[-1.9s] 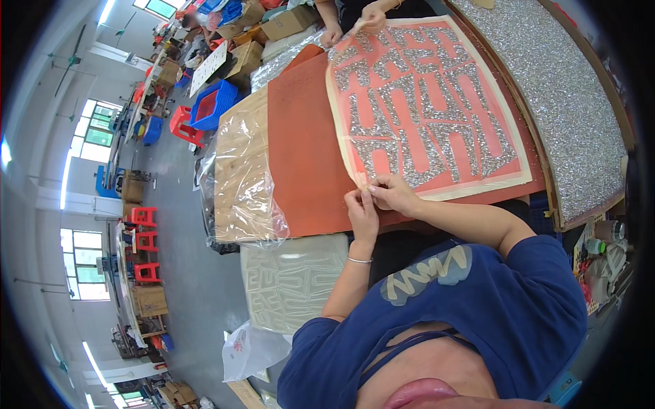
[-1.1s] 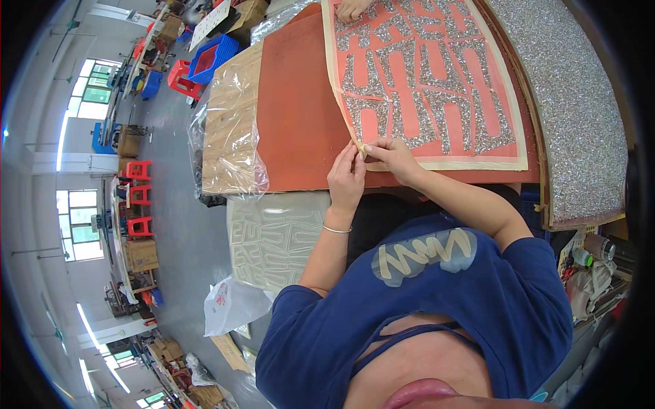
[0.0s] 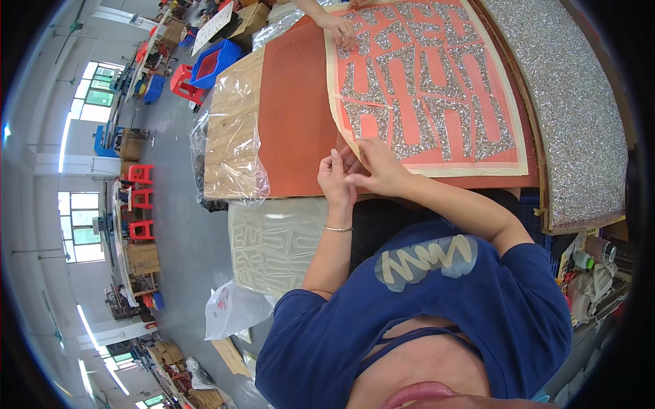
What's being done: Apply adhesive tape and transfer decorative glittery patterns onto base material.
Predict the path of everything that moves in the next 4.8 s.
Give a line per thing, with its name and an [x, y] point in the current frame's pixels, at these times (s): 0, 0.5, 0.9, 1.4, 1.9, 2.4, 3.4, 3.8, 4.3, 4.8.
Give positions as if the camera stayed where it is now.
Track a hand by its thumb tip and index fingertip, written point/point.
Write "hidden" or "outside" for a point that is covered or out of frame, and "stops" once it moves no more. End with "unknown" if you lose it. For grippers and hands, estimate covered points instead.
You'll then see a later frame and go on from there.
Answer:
left hand: [331, 152]/[340, 153] [340, 166]/[335, 172] [341, 166]/[335, 172] [324, 134]/[341, 129] [343, 129]/[347, 126] [349, 126]/[352, 126] [349, 127]/[352, 124] [340, 139]/[337, 133] [351, 161]/[349, 145] [376, 177]/[358, 152]
right hand: [354, 161]/[355, 150] [363, 151]/[366, 145] [370, 130]/[374, 127] [364, 152]/[372, 155] [349, 145]/[358, 146] [335, 118]/[357, 122] [347, 124]/[362, 126] [380, 106]/[398, 111] [374, 186]/[378, 173] [400, 119]/[405, 118]

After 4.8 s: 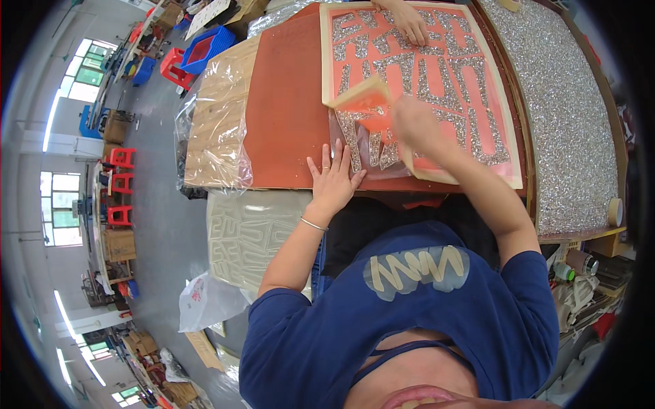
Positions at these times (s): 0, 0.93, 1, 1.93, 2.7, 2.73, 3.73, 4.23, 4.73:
pink stencil sheet with taped border: [425, 87] [420, 81] [420, 79] [429, 85] [411, 94] [412, 96] [405, 96] [403, 94] [394, 94]
clear film with rhinestone patterns: [422, 92] [422, 87] [422, 83] [385, 103] [400, 103] [401, 105] [387, 94] stops
pink cutout strip: [410, 99] [410, 99] [410, 99] [410, 99] [410, 99] [410, 99] [410, 99] [389, 109] [375, 8]
left hand: [362, 174]/[346, 147] [348, 101]/[346, 103] [351, 99]/[350, 102] [335, 128]/[339, 114] [396, 155]/[395, 141] [395, 156]/[392, 141] [382, 158]/[369, 137] [379, 154]/[369, 140] [379, 140]/[365, 118]
right hand: [393, 118]/[398, 117] [382, 109]/[391, 128] [372, 77]/[386, 110] [378, 62]/[384, 73] [404, 181]/[398, 156] [405, 176]/[401, 156] [398, 160]/[397, 150] [409, 112]/[412, 110] [427, 5]/[419, 10]

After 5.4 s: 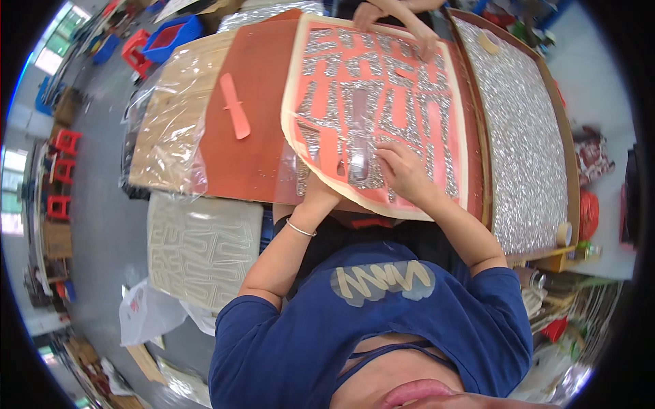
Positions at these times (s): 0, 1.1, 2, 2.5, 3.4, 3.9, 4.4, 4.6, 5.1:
pink stencil sheet with taped border: [377, 110] [363, 115] [353, 120] [357, 114] [384, 118] [400, 109] [379, 123] [376, 129] [375, 131]
left hand: [352, 171]/[344, 156] [307, 124]/[313, 125] [303, 137]/[303, 137] [304, 194]/[300, 190] [412, 196]/[414, 185] [359, 207]/[366, 185] [392, 216]/[398, 202] [406, 205]/[408, 193] [410, 179]/[413, 179]
right hand: [378, 162]/[375, 152] [343, 130]/[334, 123] [308, 123]/[312, 121] [337, 114]/[337, 111] [363, 226]/[366, 200] [427, 174]/[433, 162] [410, 200]/[411, 182] [422, 173]/[422, 162] [435, 204]/[430, 192]

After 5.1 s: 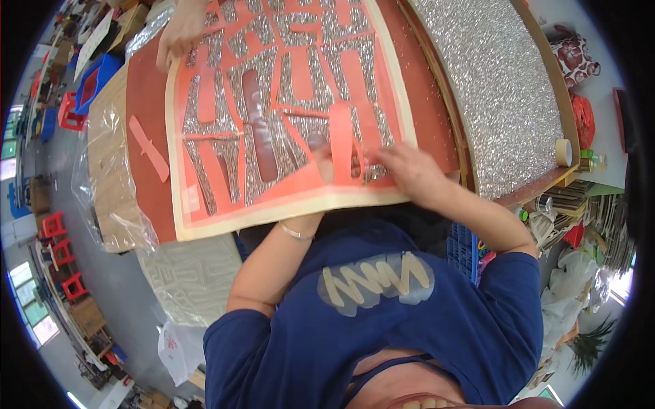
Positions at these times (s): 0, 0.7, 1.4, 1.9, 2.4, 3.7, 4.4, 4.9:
pink stencil sheet with taped border: [287, 107] [287, 88] [273, 80] [302, 76] [272, 79] [279, 65] [269, 75] [291, 71]
pink cutout strip: [360, 100] [356, 95] outside [411, 60] stops
left hand: [349, 149]/[356, 145] [336, 141]/[322, 126] [349, 125]/[337, 106] [352, 136]/[341, 115] unknown
right hand: [392, 166]/[382, 154] [377, 164]/[375, 155] [455, 18]/[453, 14] [343, 105]/[330, 88] [343, 77]/[320, 70] [314, 35]/[301, 28] [400, 183]/[397, 134] [408, 158]/[401, 137]

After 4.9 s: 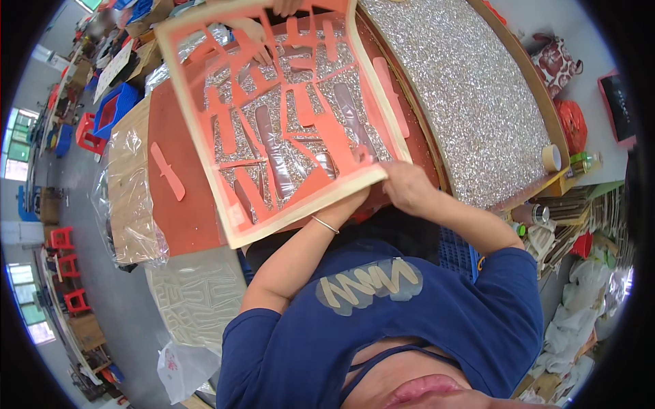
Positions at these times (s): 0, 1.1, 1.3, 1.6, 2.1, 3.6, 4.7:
pink stencil sheet with taped border: [287, 112] [330, 38] [402, 30] [477, 58] [445, 60] stops
clear film with rhinestone patterns: [297, 128] [297, 128] [297, 128] [297, 128] [297, 128] [239, 129] [262, 143]
left hand: [372, 169]/[367, 151] [385, 171]/[375, 143] [382, 171]/[371, 143] [385, 159]/[372, 132] [375, 183]/[370, 162] [247, 224]/[222, 213] [241, 224]/[225, 215]
right hand: [387, 180]/[379, 163] outside [565, 37]/[557, 14] [582, 121]/[582, 104] [463, 165]/[465, 164] [246, 223]/[243, 214] [314, 181]/[314, 177]

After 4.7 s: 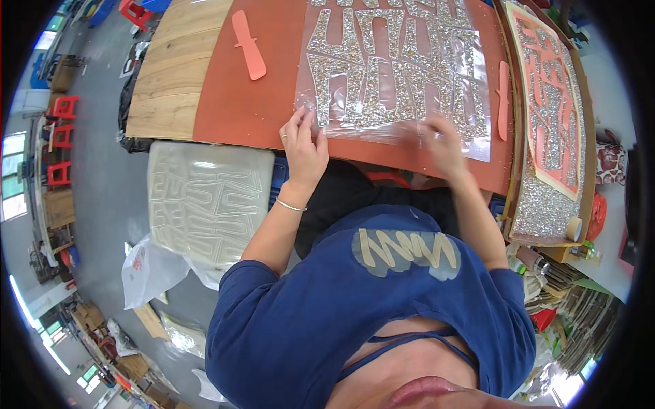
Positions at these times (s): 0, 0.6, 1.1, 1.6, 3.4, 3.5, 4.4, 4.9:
left hand: [322, 132]/[312, 114] [324, 136]/[315, 119] [318, 136]/[312, 119] [325, 134]/[318, 116] [340, 137]/[319, 110] [342, 138]/[321, 111] [341, 139]/[325, 114] [274, 113]/[276, 103]
right hand: [426, 130]/[427, 127] [328, 122]/[325, 114] [330, 136]/[323, 116] [517, 167]/[515, 165] [508, 138]/[506, 137] [517, 150]/[515, 149] [390, 131]/[390, 128] [367, 132]/[363, 123]

